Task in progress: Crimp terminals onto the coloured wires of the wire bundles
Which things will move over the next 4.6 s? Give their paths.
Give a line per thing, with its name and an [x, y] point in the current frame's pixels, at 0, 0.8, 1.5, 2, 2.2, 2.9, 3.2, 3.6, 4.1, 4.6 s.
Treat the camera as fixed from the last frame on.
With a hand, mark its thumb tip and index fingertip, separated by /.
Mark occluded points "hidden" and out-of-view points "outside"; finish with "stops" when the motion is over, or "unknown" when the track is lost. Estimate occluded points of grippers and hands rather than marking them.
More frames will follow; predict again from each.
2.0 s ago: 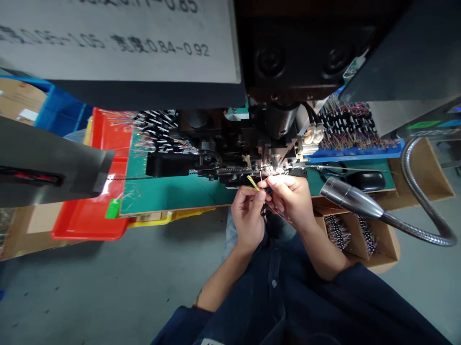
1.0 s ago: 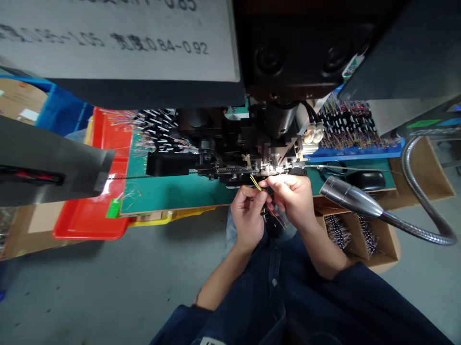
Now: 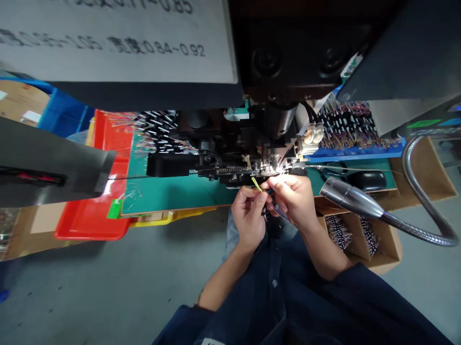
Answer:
left hand: [264, 191]/[260, 200] [265, 192]/[262, 199] [263, 190]/[259, 197] [266, 191]/[262, 201] [264, 191]/[262, 199] [258, 190]/[259, 193] [259, 189]/[260, 194] [264, 192]/[260, 195] [265, 191]/[260, 196] [272, 197]/[264, 201]
right hand: [267, 176]/[261, 190] [259, 181]/[261, 192] [267, 175]/[259, 187] [265, 177]/[258, 186] [265, 176]/[258, 187] [266, 173]/[260, 186] [264, 175]/[258, 185] [265, 174]/[262, 190] [265, 173]/[259, 185] [271, 219]/[271, 214]

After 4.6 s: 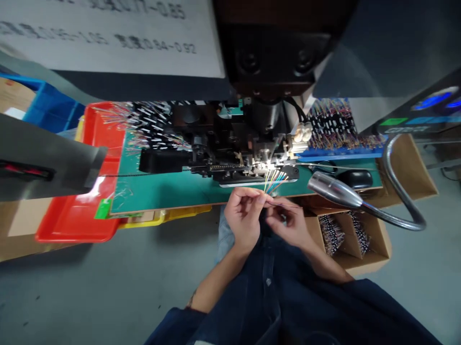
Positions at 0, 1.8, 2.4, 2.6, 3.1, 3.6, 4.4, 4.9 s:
coloured wire bundle with black sleeve: hidden [170, 174] [242, 226] [251, 223] [261, 224] [260, 228] [263, 223] [263, 220]
left hand: [263, 193]/[256, 197] [177, 178]/[176, 176] [246, 229]/[237, 233] [258, 231]/[249, 217] [257, 203]/[262, 201] [254, 209]/[253, 212] [268, 218]/[256, 220] [267, 215]/[257, 219]
right hand: [262, 216]/[263, 211] [363, 195]/[353, 198] [238, 242]/[240, 241] [246, 240]/[248, 247] [265, 237]/[254, 248] [268, 237]/[254, 246] [267, 211]/[261, 209] [267, 198]/[263, 201]

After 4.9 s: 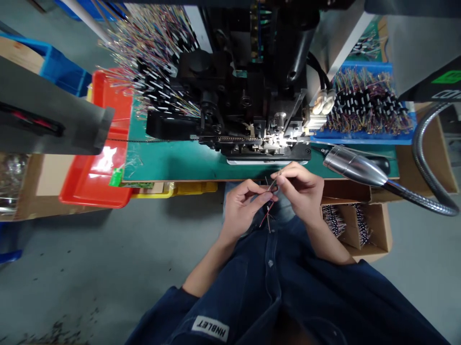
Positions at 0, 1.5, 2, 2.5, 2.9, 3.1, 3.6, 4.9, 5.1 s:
coloured wire bundle with black sleeve: [271, 198] [266, 176] [263, 169] stops
left hand: [275, 194]/[265, 198] [268, 176]/[262, 179] [264, 166]/[258, 171] [268, 167]/[260, 171] [266, 166]/[260, 176] [266, 166]/[261, 174] [267, 166]/[262, 172] [264, 165]/[261, 172] [263, 164]/[260, 171]
right hand: [278, 177]/[273, 180] [269, 162]/[262, 168] [270, 150]/[261, 161] [267, 151]/[259, 158] [270, 150]/[262, 164] [269, 148]/[262, 165] [267, 151]/[260, 162] stops

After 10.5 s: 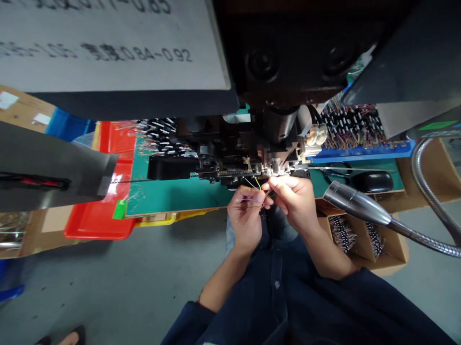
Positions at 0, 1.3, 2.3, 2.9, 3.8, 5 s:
coloured wire bundle with black sleeve: [264, 196] [265, 195] [265, 197] [268, 199] [436, 181] hidden
left hand: [263, 190]/[258, 198] [263, 191]/[259, 198] [263, 193]/[260, 199] [266, 195]/[261, 201] [252, 207]/[252, 206] [201, 184]/[199, 184]
right hand: [266, 177]/[259, 189] [266, 177]/[261, 185] [266, 175]/[259, 185] [266, 181]/[258, 187] [423, 192]/[423, 196] unknown

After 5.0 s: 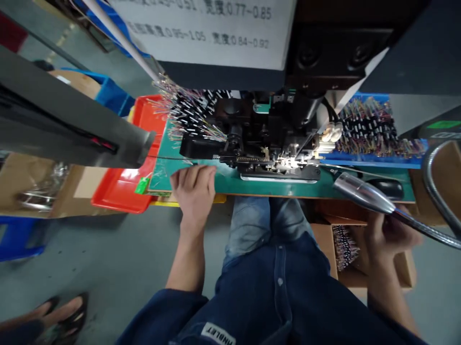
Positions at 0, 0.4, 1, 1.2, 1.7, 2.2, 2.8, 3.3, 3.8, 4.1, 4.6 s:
coloured wire bundle with black sleeve: [192, 165] [251, 219] [266, 213] [267, 213] [270, 215] [278, 213] [282, 212] [280, 211] [280, 208] [279, 206] [278, 197]
left hand: [216, 171]/[215, 171] [239, 207]/[233, 203] [263, 198]/[262, 197] [265, 196]/[262, 200] [273, 203]/[262, 202] [288, 217]/[270, 191] [284, 215]/[278, 215] [282, 207]/[275, 212] [282, 201]/[274, 204] [280, 199]/[272, 201] [278, 191]/[271, 194]

